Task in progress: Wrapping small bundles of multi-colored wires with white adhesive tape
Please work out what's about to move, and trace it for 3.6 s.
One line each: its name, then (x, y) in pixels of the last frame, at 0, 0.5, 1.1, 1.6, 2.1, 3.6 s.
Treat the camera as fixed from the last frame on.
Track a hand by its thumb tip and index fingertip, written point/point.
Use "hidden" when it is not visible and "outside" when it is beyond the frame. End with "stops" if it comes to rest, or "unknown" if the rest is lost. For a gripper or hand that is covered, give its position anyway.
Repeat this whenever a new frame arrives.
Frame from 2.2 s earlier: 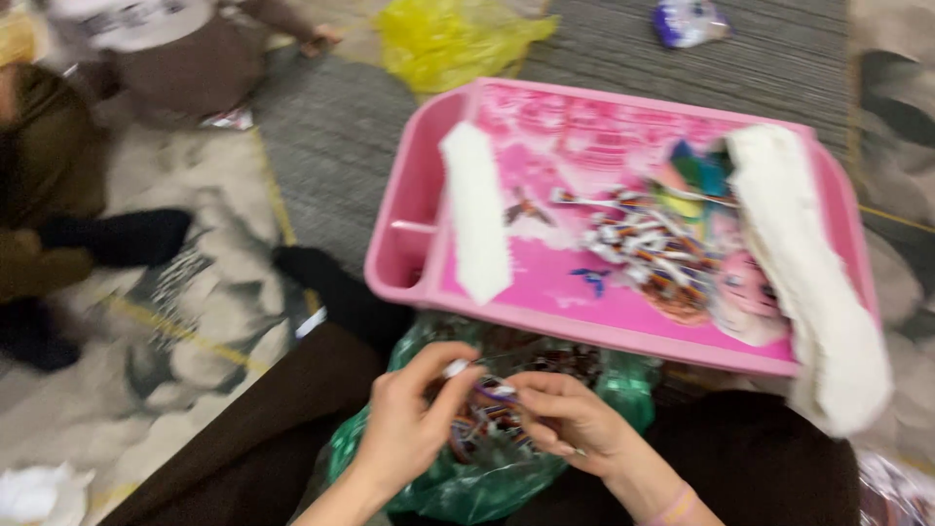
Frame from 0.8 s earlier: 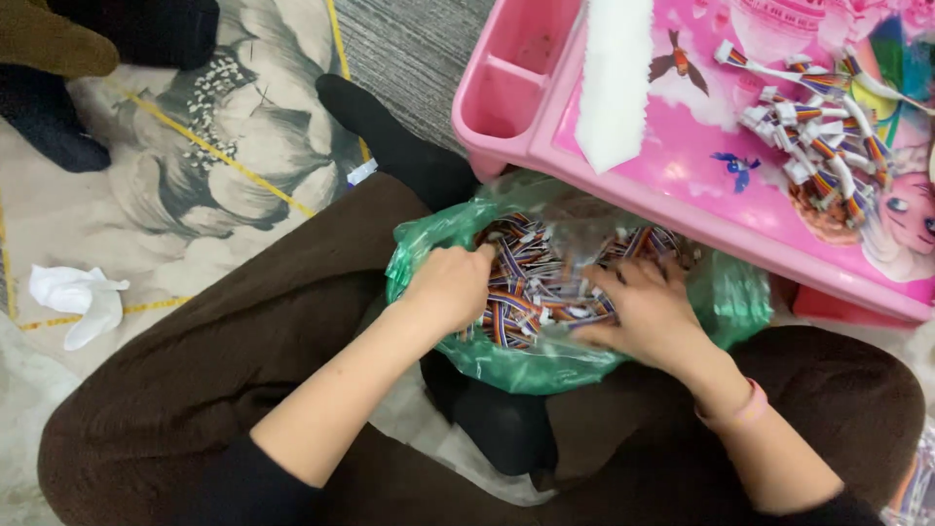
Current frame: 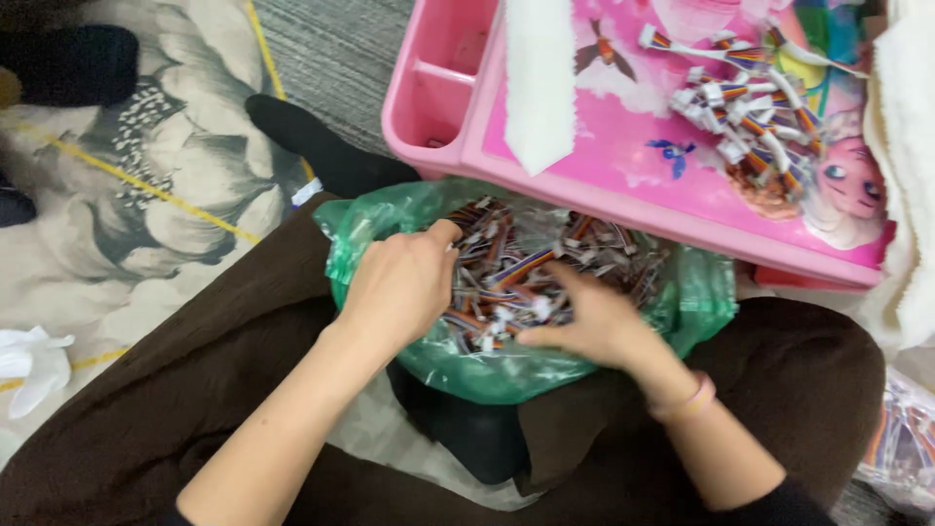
green plastic bag: (519, 289) (519, 301) (499, 278) (475, 278) (548, 319) (589, 345)
multi-colored wire bundle: hidden (465, 242) (450, 304) (469, 398) (504, 456) hidden
left hand: (446, 253)/(447, 244) (471, 252)/(479, 241) (464, 309)/(476, 298) (507, 423)/(484, 381) (576, 403)/(557, 396) (562, 357)/(513, 272)
right hand: (522, 338)/(548, 270) (542, 350)/(545, 288) (933, 438)/outside outside (652, 335)/(706, 237) (769, 356)/(719, 268)

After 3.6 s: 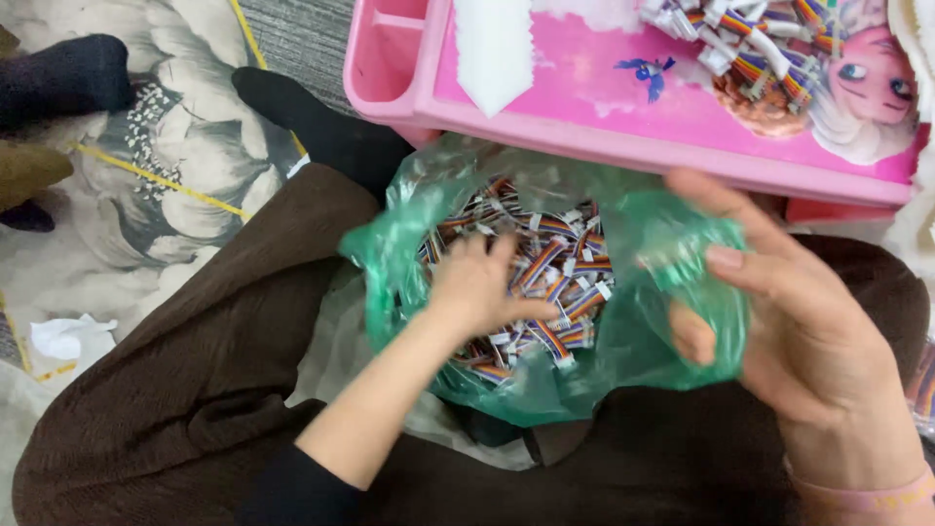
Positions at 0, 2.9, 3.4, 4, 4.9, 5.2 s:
green plastic bag: (541, 285) (606, 298) (571, 279) stops
multi-colored wire bundle: hidden hidden hidden (450, 303) (573, 315) (561, 279)
left hand: (556, 317)/(503, 236) (524, 263)/(520, 233) (498, 320)/(520, 289) (430, 311)/(427, 272) (570, 323)/(572, 319) (557, 282)/(566, 274)
right hand: (719, 270)/(670, 183) outside (566, 342)/(548, 262) (481, 317)/(471, 337) (587, 329)/(564, 356) (571, 299)/(547, 308)

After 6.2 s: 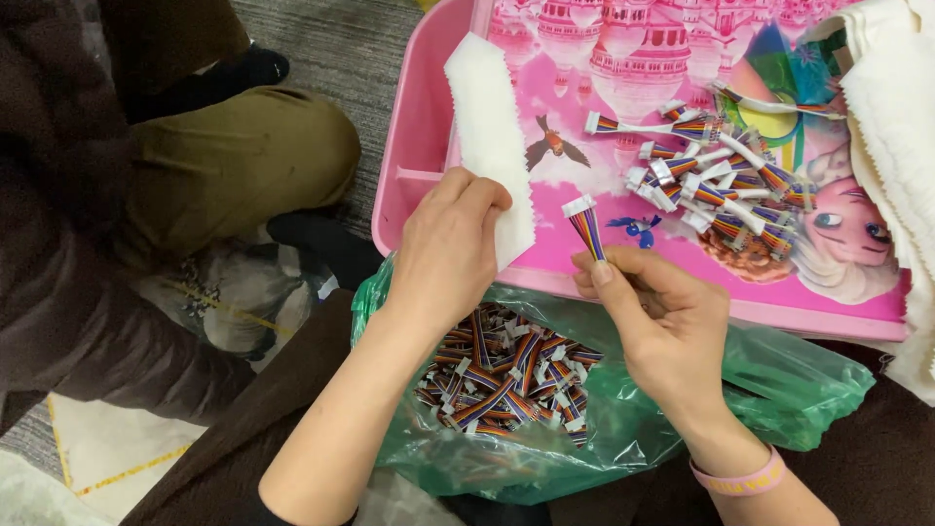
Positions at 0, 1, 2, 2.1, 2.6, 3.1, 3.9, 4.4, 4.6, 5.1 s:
short white adhesive tape strip: (489, 146) (503, 156) (506, 164) (505, 172) (503, 216) (553, 185) (535, 180) stops
multi-colored wire bundle: (596, 251) (600, 261) (599, 272) (597, 275) (622, 274) (673, 213) (567, 346) (558, 398) (533, 431) (523, 427)
small white tape piece: hidden hidden hidden hidden hidden hidden (466, 406) (517, 514) (526, 462) (508, 446)
left hand: (489, 214)/(504, 209) (500, 226)/(502, 217) (500, 249)/(491, 251) (494, 272)/(488, 272) (483, 158)/(464, 154) (544, 268)/(542, 260) (509, 388)/(463, 327) (538, 436)/(529, 421) (550, 415)/(535, 414) (547, 417)/(519, 419)
right hand: (594, 262)/(587, 253) (590, 267)/(581, 263) (588, 274)/(584, 259) (585, 275)/(579, 262) (623, 281)/(602, 264) (657, 245)/(647, 225) (605, 338)/(569, 334) (581, 394)/(567, 361) (563, 416)/(539, 380) (571, 430)/(563, 406)

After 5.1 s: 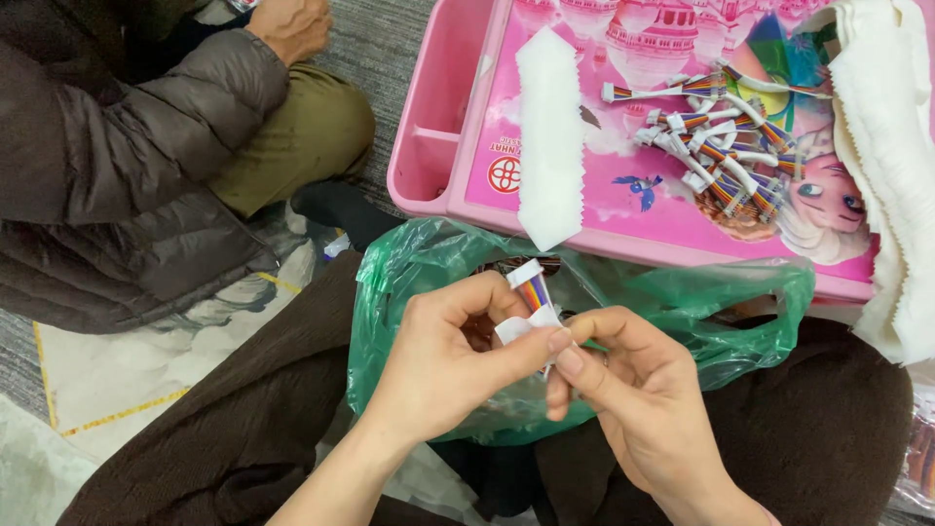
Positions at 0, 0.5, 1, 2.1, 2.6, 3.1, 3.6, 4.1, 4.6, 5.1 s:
multi-colored wire bundle: (544, 317) (540, 369) (577, 391) (572, 399) (695, 202) stops
small white tape piece: (529, 333) (550, 348) (579, 393) (580, 400) (699, 204) stops
multi-colored wire bundle: hidden hidden hidden hidden hidden (524, 339) (544, 343) (608, 244) (628, 202) (629, 201)
left hand: (551, 344)/(525, 346) (537, 395)/(546, 381) (548, 413)/(544, 404) (551, 400)/(541, 386) (481, 277)/(478, 269) (524, 327)/(528, 286) (526, 341)/(540, 290) (540, 262)/(553, 250) (544, 197)/(550, 195) (539, 205)/(544, 206)
right hand: (570, 362)/(564, 342) (572, 389)/(566, 376) (580, 398)/(571, 390) (570, 414)/(559, 396) (714, 194)/(719, 172) (535, 356)/(527, 342) (562, 364)/(544, 370) (624, 279)/(611, 273) (638, 219)/(629, 207) (636, 217)/(629, 206)

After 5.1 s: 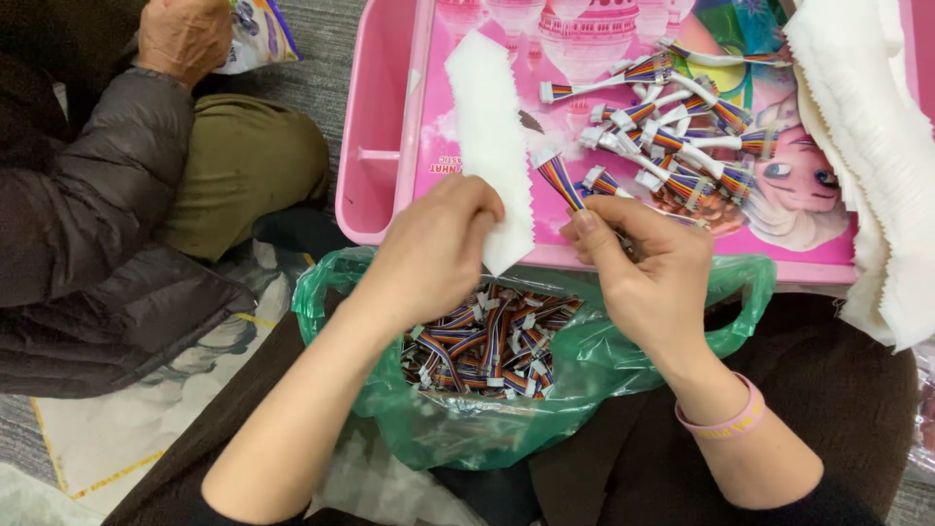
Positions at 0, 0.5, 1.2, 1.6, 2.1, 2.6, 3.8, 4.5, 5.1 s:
short white adhesive tape strip: (489, 150) (491, 148) (495, 204) (492, 97) (488, 181) stops
multi-colored wire bundle: (576, 203) (572, 207) (554, 126) (546, 68) (487, 198) (544, 306) (500, 338) (497, 400) (541, 407)
small white tape piece: hidden hidden hidden hidden (511, 320) (475, 348) (485, 365) (504, 371) (543, 399)
left hand: (483, 219)/(489, 219) (484, 271)/(480, 271) (459, 170)/(431, 84) (472, 176)/(467, 99) (497, 346)/(506, 320) (486, 366)/(413, 261) (507, 368)/(501, 369) (489, 446)/(515, 404) (509, 430)/(522, 420)
right hand: (585, 219)/(577, 208) (583, 222)/(576, 209) (580, 139)/(544, 138) (562, 82)/(555, 102) (497, 203)/(485, 188) (561, 322)/(538, 326) (531, 380)/(520, 358) (543, 419)/(524, 410) (552, 421)/(545, 379)

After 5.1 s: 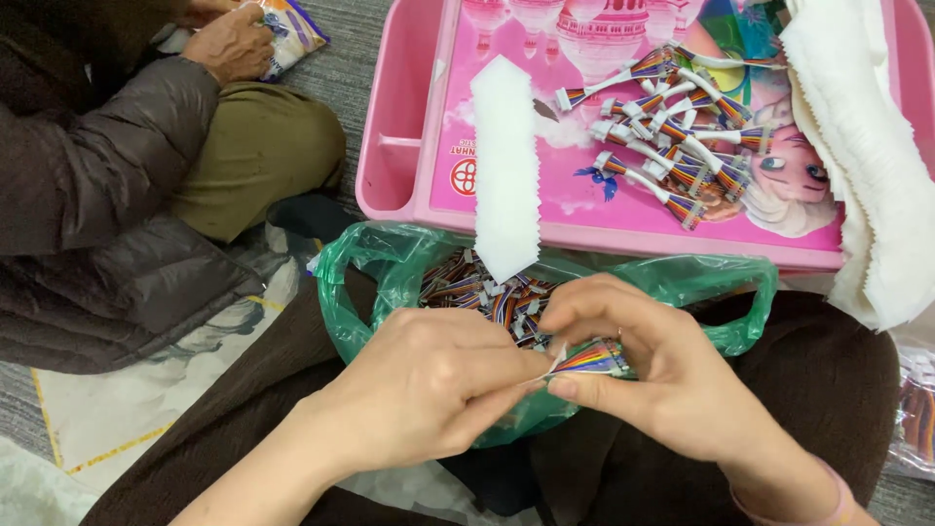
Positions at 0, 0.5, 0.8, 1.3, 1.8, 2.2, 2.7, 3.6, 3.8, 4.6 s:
multi-colored wire bundle: (552, 373) (544, 364) (547, 355) (545, 355) (549, 356) (667, 188) stops
small white tape piece: (554, 365) (544, 364) (547, 355) (545, 355) (549, 356) (667, 188) stops
multi-colored wire bundle: hidden hidden hidden hidden hidden hidden (520, 330) (533, 360) (548, 395) (549, 203)
left hand: (522, 388)/(535, 379) (524, 378)/(520, 374) (524, 366)/(519, 357) (520, 365)/(519, 356) (542, 354)/(534, 353) (498, 344)/(496, 306) (511, 355)/(504, 354) (525, 367)/(543, 345) (546, 404)/(558, 389) (498, 237)/(515, 232)
right hand: (560, 391)/(556, 350) (561, 379)/(551, 366) (560, 371)/(547, 359) (556, 374)/(549, 362) (565, 369)/(552, 348) (703, 184)/(694, 155) (556, 336)/(539, 303) (541, 382)/(530, 413) (561, 414)/(539, 429) (560, 213)/(549, 204)

